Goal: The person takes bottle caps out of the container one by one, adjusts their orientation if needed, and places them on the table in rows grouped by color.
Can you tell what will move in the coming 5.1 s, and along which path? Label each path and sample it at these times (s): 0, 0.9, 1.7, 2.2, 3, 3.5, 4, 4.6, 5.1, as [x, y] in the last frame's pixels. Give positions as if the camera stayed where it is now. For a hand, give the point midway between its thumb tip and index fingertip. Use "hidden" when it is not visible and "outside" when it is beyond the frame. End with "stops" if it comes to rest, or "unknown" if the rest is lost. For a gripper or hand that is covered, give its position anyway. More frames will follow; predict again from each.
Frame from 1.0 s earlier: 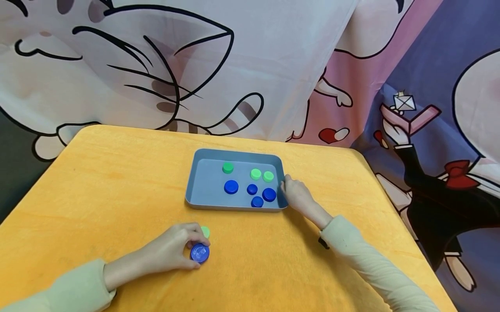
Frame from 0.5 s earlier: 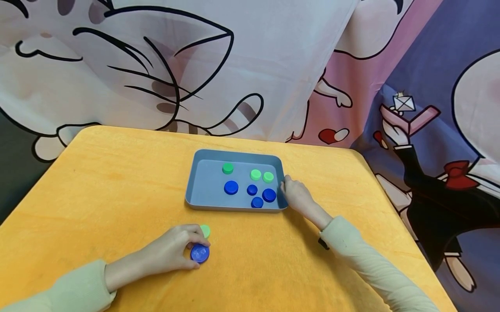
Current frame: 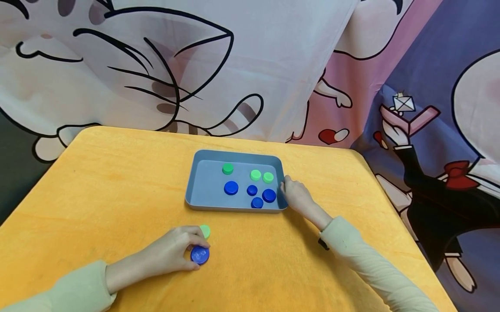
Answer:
left hand: [204, 260] [203, 261] [204, 260] [205, 248] [220, 216] [225, 191] [230, 173] [232, 169] [234, 167]

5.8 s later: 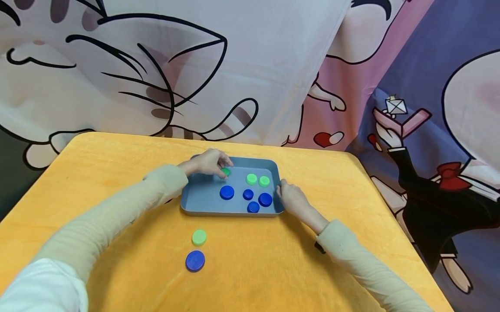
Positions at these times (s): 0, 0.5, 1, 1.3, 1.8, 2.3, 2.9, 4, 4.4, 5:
dark green bottle cap: [225, 172] [226, 175] [225, 176] [225, 176] [226, 172] [227, 169] [226, 175] [227, 195] [225, 202] [222, 221]
left hand: [228, 173] [228, 176] [228, 177] [228, 178] [229, 174] [229, 172] [228, 178] [230, 199] [229, 207] [225, 227]

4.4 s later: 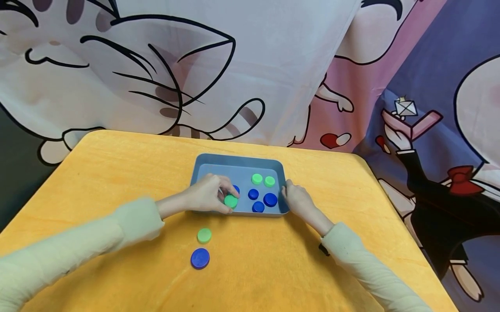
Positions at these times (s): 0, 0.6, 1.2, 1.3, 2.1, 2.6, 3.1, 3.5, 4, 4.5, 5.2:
dark green bottle cap: [230, 201] [227, 219] [222, 230] [222, 230] [222, 236] stops
left hand: [234, 206] [230, 225] [226, 237] [226, 238] [225, 242] [225, 244] [225, 244] [227, 243] [230, 232] [236, 219] [243, 203]

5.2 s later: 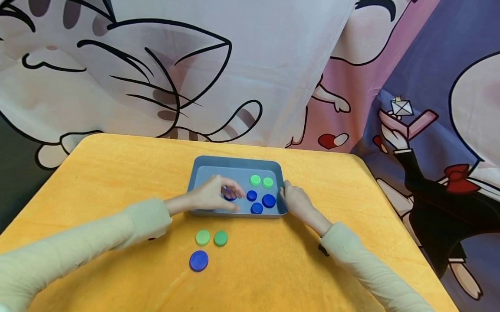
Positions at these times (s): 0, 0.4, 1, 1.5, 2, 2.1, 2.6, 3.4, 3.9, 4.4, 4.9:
large blue bottle cap: [230, 195] [230, 195] [230, 195] [230, 195] [230, 193] [231, 193] [230, 192] [230, 192] [233, 190] [233, 193] [233, 206]
left hand: [241, 204] [239, 195] [237, 193] [236, 196] [235, 198] [235, 198] [234, 198] [234, 196] [237, 194] [238, 197] [238, 211]

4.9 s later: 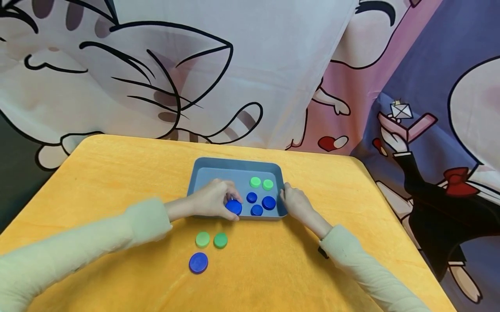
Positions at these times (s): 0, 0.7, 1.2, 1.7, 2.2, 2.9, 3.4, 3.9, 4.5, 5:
large blue bottle cap: [234, 208] [230, 234] [225, 254] [221, 262] stops
left hand: [239, 213] [237, 242] [231, 263] [227, 272] [227, 273] [226, 275] [227, 272] [239, 256] [251, 229] [258, 197]

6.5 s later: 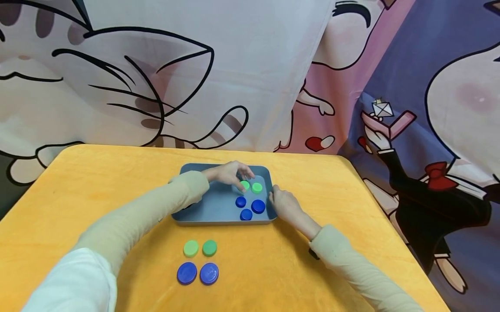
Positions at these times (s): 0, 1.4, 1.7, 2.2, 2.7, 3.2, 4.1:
light green bottle cap: [245, 185] [245, 183] [247, 183] [248, 184] [239, 196] [236, 210] [228, 243]
left hand: [249, 185] [248, 187] [250, 187] [251, 188] [243, 201] [240, 215] [232, 251]

